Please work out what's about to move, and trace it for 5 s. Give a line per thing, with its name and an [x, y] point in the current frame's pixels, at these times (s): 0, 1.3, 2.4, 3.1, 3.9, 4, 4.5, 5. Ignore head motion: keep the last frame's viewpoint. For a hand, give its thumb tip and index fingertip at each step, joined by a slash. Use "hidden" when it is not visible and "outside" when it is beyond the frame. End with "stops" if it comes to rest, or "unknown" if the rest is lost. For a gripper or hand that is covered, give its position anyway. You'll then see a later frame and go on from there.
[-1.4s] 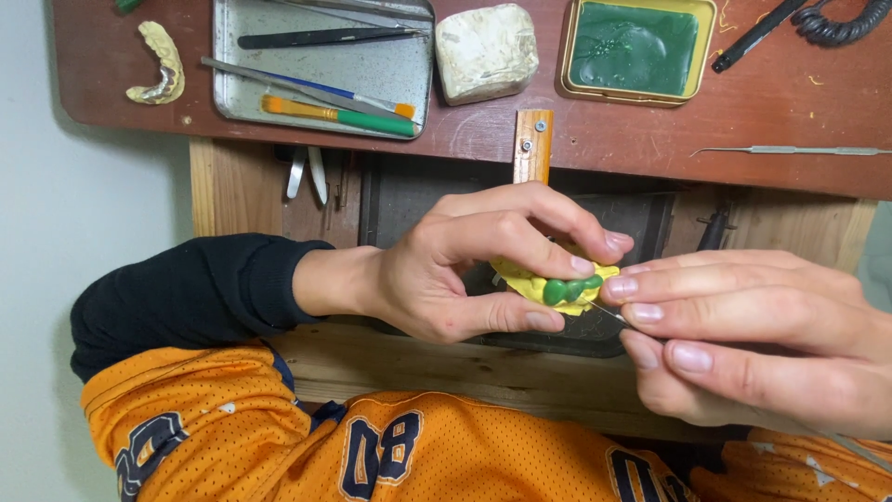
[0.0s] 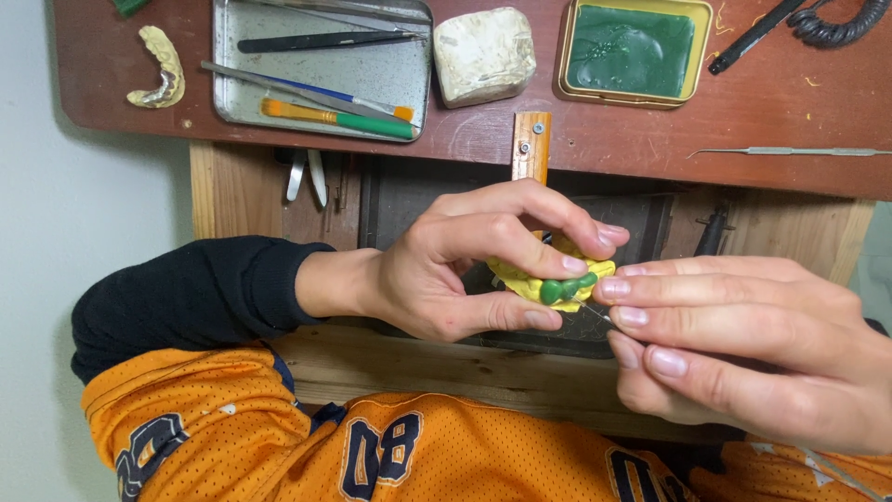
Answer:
yellow dental cast with green wax teeth: [552, 282] [556, 293] [545, 312] stops
metal wax carving tool: [604, 317] [620, 322] [595, 326] [593, 322] [592, 324] [592, 325] [598, 331] [600, 342]
left hand: [553, 321]/[572, 275] [550, 320]/[582, 279] [540, 297]/[580, 295] [541, 294]/[580, 293] [540, 297]/[582, 297] [540, 297]/[582, 298] [541, 305]/[580, 301] [538, 327]/[579, 305]
right hand: [619, 346]/[649, 351] [635, 339]/[661, 345] [634, 377]/[620, 333] [631, 376]/[621, 327] [622, 380]/[618, 330] [622, 379]/[618, 331] [641, 381]/[629, 337] [633, 393]/[630, 357]

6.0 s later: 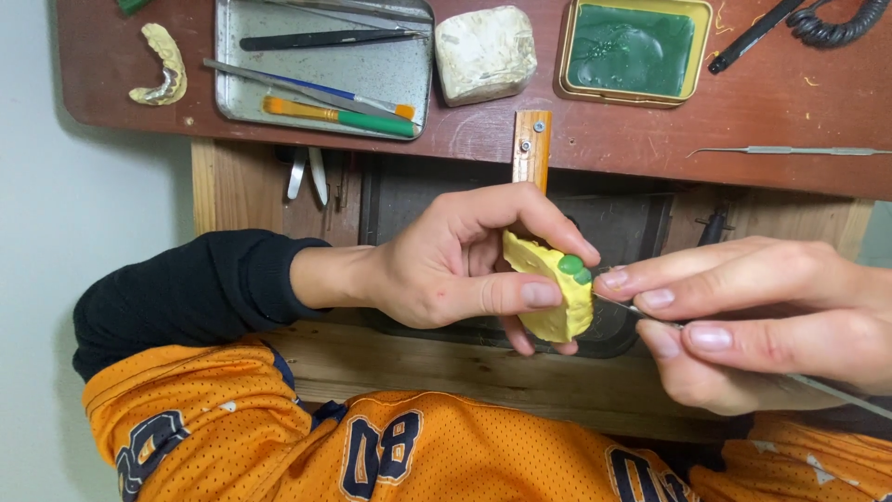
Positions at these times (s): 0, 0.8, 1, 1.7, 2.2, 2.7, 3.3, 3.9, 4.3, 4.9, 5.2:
metal wax carving tool: [636, 311] [630, 310] [628, 304] [630, 295] [628, 301] [618, 312] [614, 308] [615, 309] [615, 311] [624, 322] [617, 325]
left hand: [547, 297]/[586, 257] [551, 302]/[591, 268] [553, 298]/[592, 265] [553, 280]/[594, 263] [553, 295]/[587, 262] [547, 314]/[572, 265] [546, 313]/[572, 265] [545, 313]/[574, 267] [545, 316]/[576, 270] [543, 319]/[570, 270] [546, 327]/[571, 274]
right hand: [651, 315]/[674, 334] [639, 324]/[684, 318] [639, 320]/[685, 315] [649, 310]/[695, 306] [648, 317]/[682, 314] [631, 320]/[647, 314] [630, 326]/[645, 308] [637, 335]/[635, 298] [632, 332]/[640, 307] [634, 326]/[645, 319] [636, 342]/[662, 362]

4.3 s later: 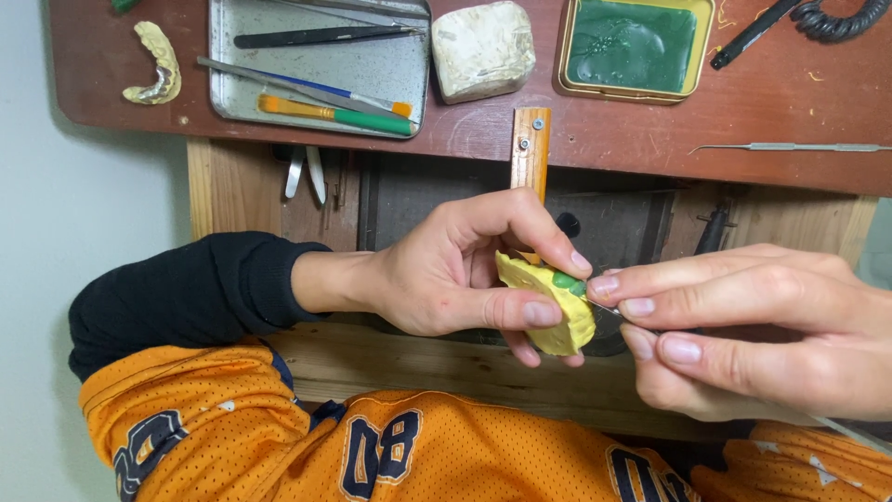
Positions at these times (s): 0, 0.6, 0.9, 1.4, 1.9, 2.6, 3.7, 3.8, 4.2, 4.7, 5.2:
yellow dental cast with green wax teeth: [551, 301] [552, 305] [552, 303] [551, 303] [549, 303] [537, 306] [548, 279] [555, 270] [562, 282] stops
metal wax carving tool: [615, 312] [624, 323] [617, 327] [613, 321] [616, 330] [613, 329] [636, 318] [634, 320] [623, 328] [615, 331] [611, 329]
left hand: [543, 318]/[574, 271] [541, 321]/[569, 272] [545, 329]/[570, 275] [543, 327]/[572, 274] [548, 337]/[570, 280] [561, 351]/[573, 289] [551, 318]/[584, 224] [548, 293]/[573, 198] [550, 286]/[599, 224] [550, 304]/[579, 266] [551, 295]/[579, 260]
right hand: [632, 333]/[640, 308] [634, 328]/[646, 321] [636, 344]/[662, 365] [628, 346]/[655, 349] [637, 361]/[665, 371] [629, 358]/[657, 359] [656, 331]/[703, 327] [649, 332]/[702, 333] [634, 326]/[638, 317] [636, 347]/[667, 370] [630, 353]/[662, 367]

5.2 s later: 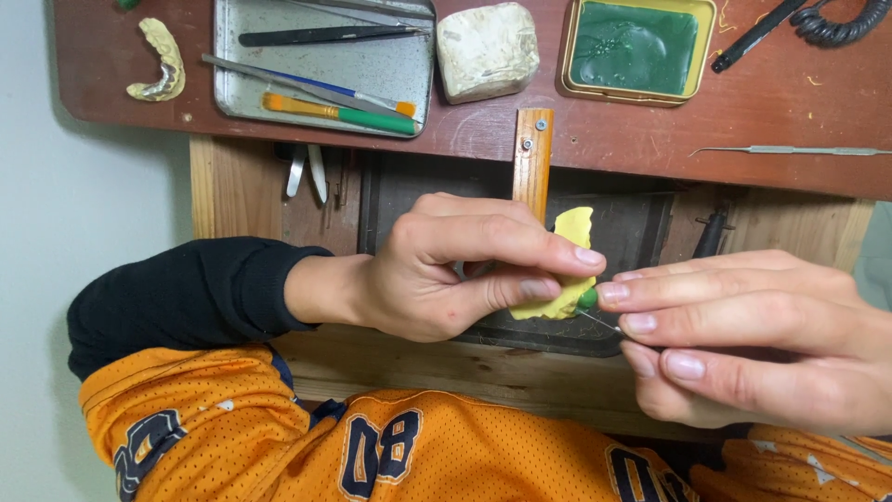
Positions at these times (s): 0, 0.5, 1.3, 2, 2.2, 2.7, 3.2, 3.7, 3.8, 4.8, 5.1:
metal wax carving tool: [615, 328] [610, 322] [602, 327] [604, 330] [604, 330] [607, 335] [606, 335] [604, 331] [604, 330] [638, 310] [639, 312]
left hand: [557, 294]/[585, 259] [554, 285]/[583, 252] [552, 286]/[580, 253] [550, 290]/[581, 257] [552, 288]/[580, 255] [554, 295]/[581, 260] [553, 295]/[582, 260] [554, 294]/[584, 260] [554, 292]/[583, 261] [551, 292]/[546, 234] [547, 300]/[549, 238]
right hand: [634, 352]/[666, 365] [629, 350]/[659, 359] [621, 352]/[644, 361] [623, 357]/[642, 362] [623, 355]/[642, 355] [628, 366]/[655, 366] [627, 359]/[653, 364] [627, 368]/[653, 365] [624, 360]/[651, 363] [649, 317]/[662, 304] [645, 325]/[664, 312]

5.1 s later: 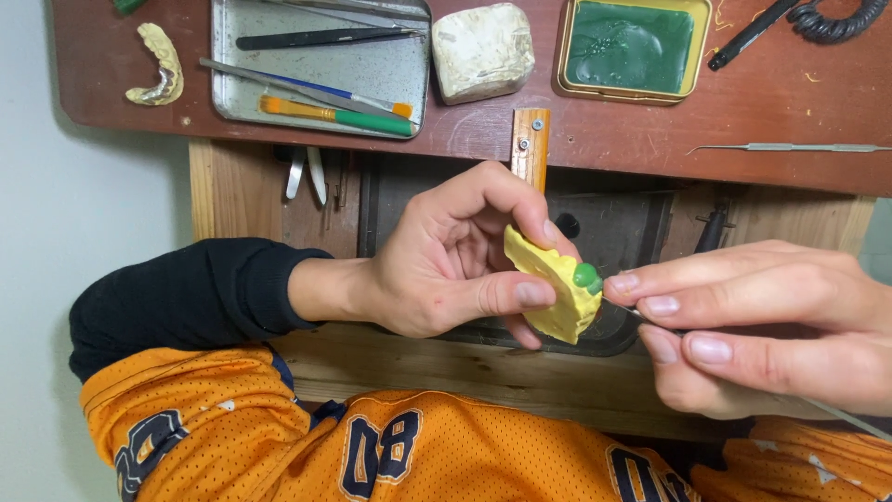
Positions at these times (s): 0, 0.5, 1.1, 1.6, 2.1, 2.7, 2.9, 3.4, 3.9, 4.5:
right hand: [639, 325]/[657, 311] [647, 340]/[656, 301] [675, 361]/[650, 307] [659, 354]/[651, 300] [668, 357]/[650, 303] [660, 356]/[652, 303] [660, 354]/[653, 304] [668, 356]/[652, 302] [690, 353]/[653, 307] [675, 354]/[649, 305]

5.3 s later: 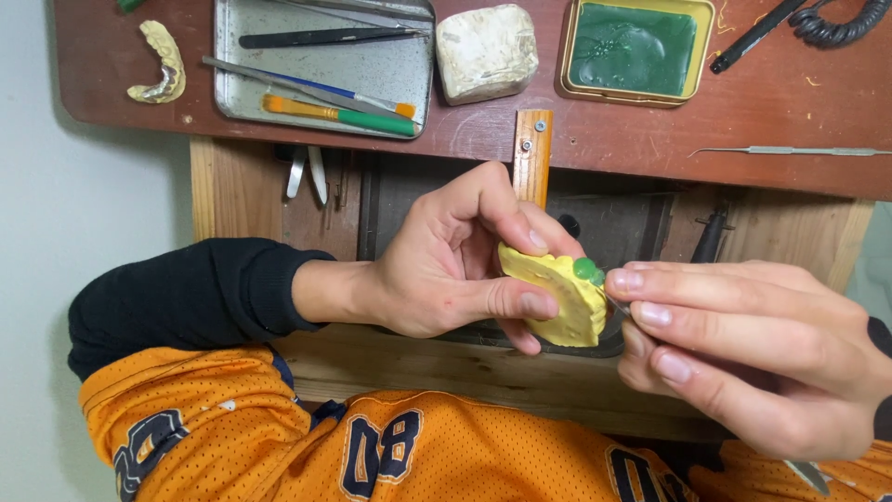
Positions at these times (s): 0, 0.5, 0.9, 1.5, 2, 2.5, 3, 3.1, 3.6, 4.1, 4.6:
right hand: [660, 360]/[655, 315] [651, 360]/[654, 315] [651, 356]/[652, 311] [646, 356]/[657, 327] [659, 359]/[651, 314] [659, 357]/[654, 312] [659, 359]/[651, 315] [659, 360]/[653, 316] [652, 350]/[668, 328] [657, 361]/[657, 316] [639, 347]/[676, 359]

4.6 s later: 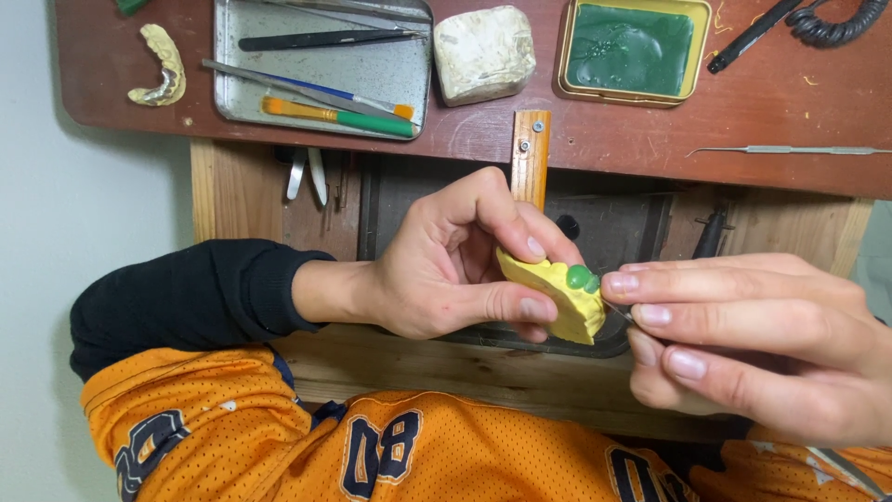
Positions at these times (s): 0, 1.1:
yellow dental cast with green wax teeth: [556, 293] [543, 278]
metal wax carving tool: [622, 314] [725, 323]
left hand: [541, 311]/[523, 249] [541, 268]/[571, 202]
right hand: [636, 347]/[672, 358] [619, 321]/[664, 313]

